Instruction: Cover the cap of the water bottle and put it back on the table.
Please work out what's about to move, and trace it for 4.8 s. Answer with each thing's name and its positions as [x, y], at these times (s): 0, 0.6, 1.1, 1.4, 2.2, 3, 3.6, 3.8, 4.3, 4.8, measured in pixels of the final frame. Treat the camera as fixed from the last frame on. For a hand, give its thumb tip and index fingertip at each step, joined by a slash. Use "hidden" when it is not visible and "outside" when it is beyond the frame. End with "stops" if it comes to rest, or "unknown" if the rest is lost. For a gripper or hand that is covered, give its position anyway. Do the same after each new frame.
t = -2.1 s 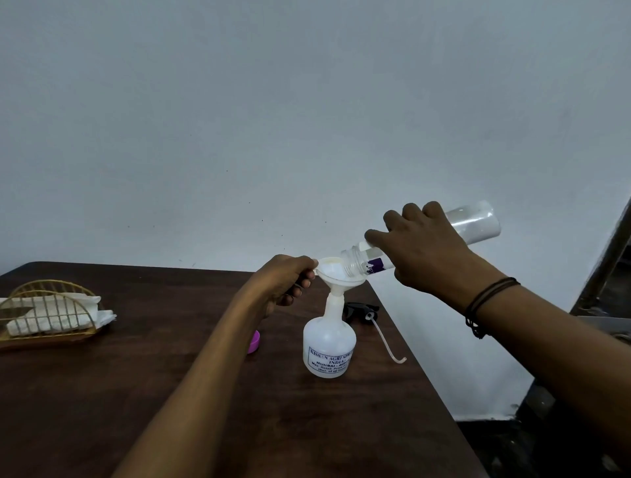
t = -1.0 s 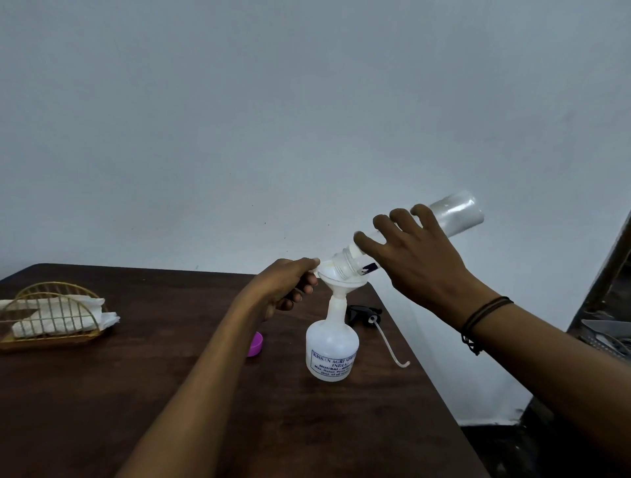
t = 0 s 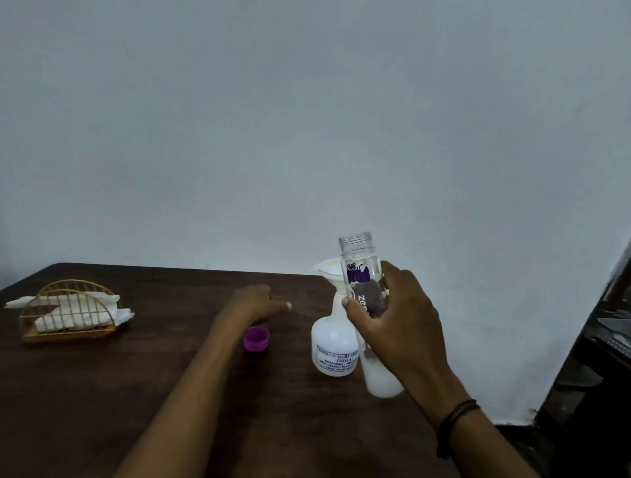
clear water bottle with white lettering: [370, 315] [284, 312] [281, 328] [280, 327] [273, 328] stops
purple bottle cap: [256, 339] [256, 339] [255, 324] [255, 315] [265, 268] [269, 279] [270, 279] [277, 277] [273, 279] [279, 279]
left hand: [291, 305]/[271, 308] [268, 332]/[254, 321] [278, 338]/[273, 323] [270, 322]/[264, 322] [284, 269]/[267, 256] [291, 283]/[286, 258] [288, 272]/[288, 254] [274, 263]/[281, 248] [280, 266]/[260, 244] [269, 261]/[263, 243]
right hand: [346, 299]/[369, 271] [267, 302]/[291, 279] [264, 322]/[291, 290] [263, 321]/[289, 292] [257, 323]/[287, 283] [258, 325]/[286, 286] stops

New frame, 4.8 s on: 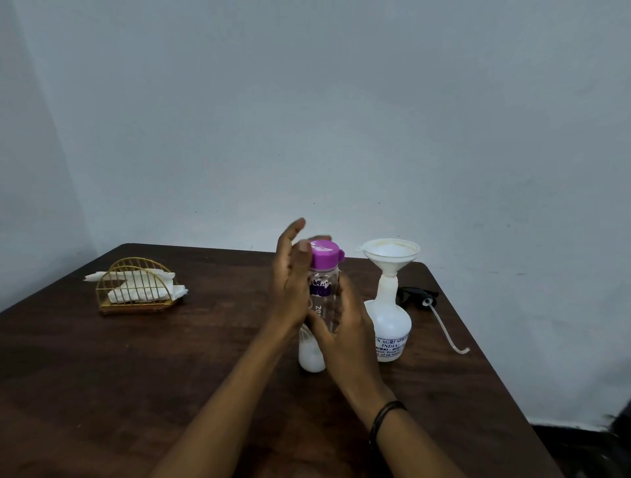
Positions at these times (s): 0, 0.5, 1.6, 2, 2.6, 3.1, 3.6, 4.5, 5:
clear water bottle with white lettering: [318, 309] [321, 310] [320, 311] [320, 311] [273, 281] [238, 280] stops
purple bottle cap: [324, 254] [324, 253] [322, 255] [324, 255] [264, 226] [235, 231] stops
left hand: [313, 240]/[307, 222] [309, 245]/[285, 218] [335, 261]/[329, 249] [342, 269]/[335, 252] [287, 254]/[262, 229] [258, 255]/[225, 232] [260, 253]/[236, 249] [257, 254]/[234, 257] [245, 242]/[221, 235]
right hand: [305, 307]/[331, 269] [308, 306]/[334, 269] [306, 308]/[332, 270] [307, 312]/[327, 282] [301, 322]/[315, 287] [297, 327]/[302, 301] [298, 328]/[301, 307] [300, 327]/[303, 307] [344, 295]/[345, 280]

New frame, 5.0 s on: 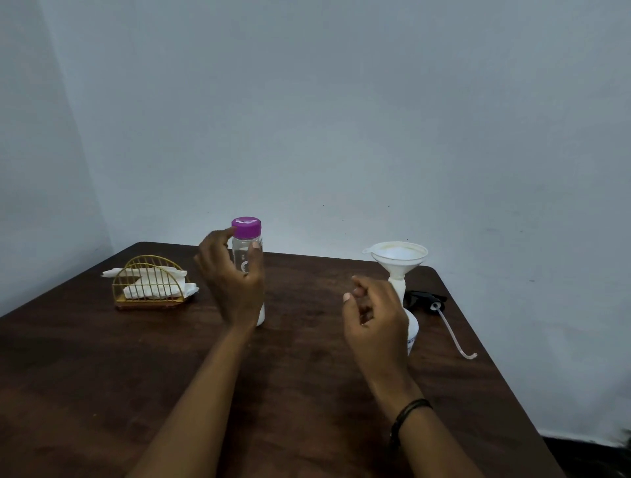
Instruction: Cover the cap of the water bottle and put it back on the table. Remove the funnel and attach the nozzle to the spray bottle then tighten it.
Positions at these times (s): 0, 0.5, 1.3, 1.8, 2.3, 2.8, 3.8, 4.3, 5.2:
white plastic funnel: [398, 256] [398, 256] [403, 245] [365, 225] [326, 279] [325, 284] [311, 290] stops
white labelled spray bottle: [409, 329] [409, 329] [393, 328] [387, 328] [384, 331] [384, 331] [393, 328] stops
black spray nozzle with tube: [425, 301] [425, 301] [425, 301] [425, 301] [425, 301] [425, 301] [423, 295] [421, 250] [480, 189]
left hand: [255, 242]/[232, 235] [354, 250]/[358, 269] [371, 232]/[374, 249] [334, 216]/[342, 232] [312, 274]/[312, 287] [314, 283]/[304, 291] [408, 333]/[388, 310] [409, 332]/[385, 309] [407, 331]/[386, 301]
right hand: [351, 296]/[353, 281] [414, 282]/[440, 255] [413, 282]/[430, 249] [407, 280]/[423, 254] [394, 288]/[406, 265] [439, 281]/[419, 273] [423, 302]/[432, 298] [424, 264]/[434, 246] [460, 214]/[482, 194]

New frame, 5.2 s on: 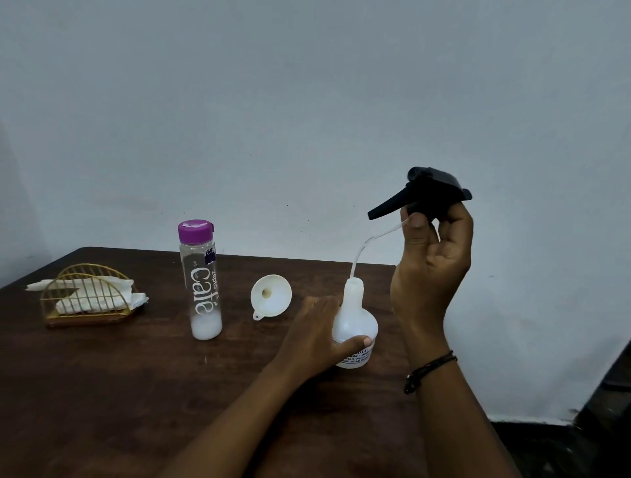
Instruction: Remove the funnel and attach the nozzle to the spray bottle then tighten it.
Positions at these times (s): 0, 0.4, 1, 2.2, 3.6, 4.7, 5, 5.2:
black spray nozzle with tube: [430, 192] [379, 216] [354, 259] [359, 264] [361, 263] [357, 267] stops
left hand: [368, 337]/[349, 305] [370, 334]/[353, 308] [359, 320]/[343, 305] [358, 319]/[342, 310] [362, 316]/[344, 302] [351, 304]/[355, 305] [357, 309]/[355, 314] [352, 306]/[352, 316]
right hand: [416, 216]/[437, 195] [377, 239]/[386, 229] [352, 279]/[362, 272] [339, 284]/[356, 277] [345, 282]/[343, 278] [340, 283]/[339, 282] stops

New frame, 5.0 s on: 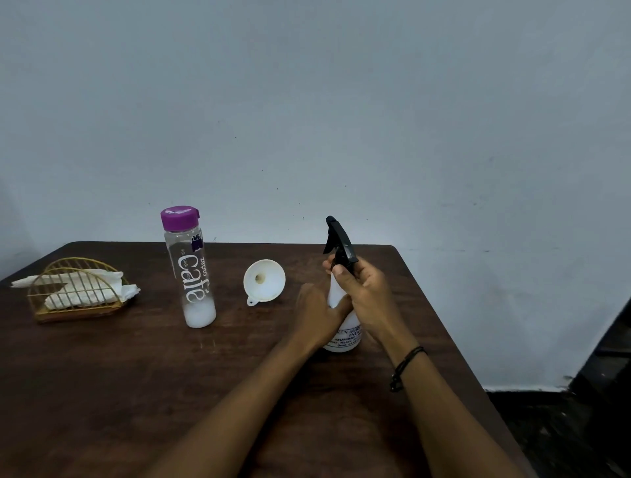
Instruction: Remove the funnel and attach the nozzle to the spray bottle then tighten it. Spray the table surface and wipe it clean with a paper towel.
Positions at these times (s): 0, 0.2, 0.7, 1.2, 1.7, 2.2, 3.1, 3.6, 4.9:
white labelled spray bottle: [341, 320] [342, 320] [341, 320] [344, 321] [330, 327] [337, 339] [508, 459] [493, 418] [513, 443]
black spray nozzle with tube: [340, 242] [339, 242] [339, 243] [348, 245] [340, 246] [346, 247] [388, 344] [375, 331] [393, 341]
left hand: [350, 289]/[348, 294] [345, 286]/[345, 296] [349, 288]/[348, 285] [354, 294]/[350, 285] [341, 299]/[339, 282] [337, 313]/[331, 320] [251, 281]/[265, 281] [258, 287]/[271, 290] [264, 291]/[275, 294]
right hand: [331, 266]/[328, 256] [331, 263]/[327, 259] [330, 267]/[329, 260] [338, 265]/[339, 262] [319, 267]/[328, 253] [323, 263]/[323, 252] [373, 367]/[361, 349] [367, 359]/[356, 341] [375, 370]/[363, 346]

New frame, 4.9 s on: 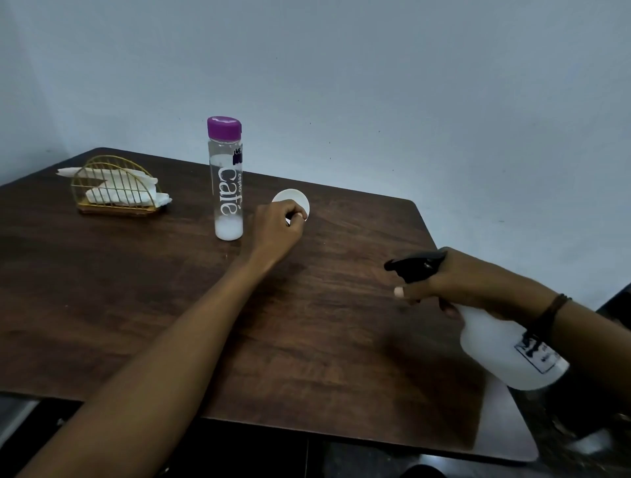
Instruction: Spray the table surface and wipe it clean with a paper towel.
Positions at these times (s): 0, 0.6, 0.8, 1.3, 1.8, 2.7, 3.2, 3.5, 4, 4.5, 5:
white labelled spray bottle: [511, 347] [513, 338] [502, 335] [490, 329] [501, 336] [369, 236] stops
black spray nozzle with tube: [417, 265] [413, 265] [412, 257] [400, 257] [400, 265] [389, 169] stops
folded white paper towel: [107, 176] [107, 176] [107, 176] [107, 176] [107, 176] [107, 176] [107, 176] [107, 176] [107, 176] [108, 177] [132, 158]
left hand: [295, 214]/[304, 220] [297, 215]/[306, 221] [298, 215]/[307, 220] [299, 216]/[309, 223] [300, 218]/[311, 225] [307, 223]/[315, 227] [308, 217]/[314, 216] [262, 174]/[271, 173] [124, 180]/[124, 166] [132, 183]/[129, 163] [121, 181]/[103, 154]
right hand: [393, 290]/[384, 271] [395, 296]/[399, 282] [395, 286]/[404, 276] [386, 285]/[401, 275] [391, 293]/[399, 283] [360, 175]/[366, 171] [386, 202]/[410, 196] [274, 195]/[271, 196] [141, 179]/[137, 176] [148, 187]/[139, 189] [148, 159]/[142, 157]

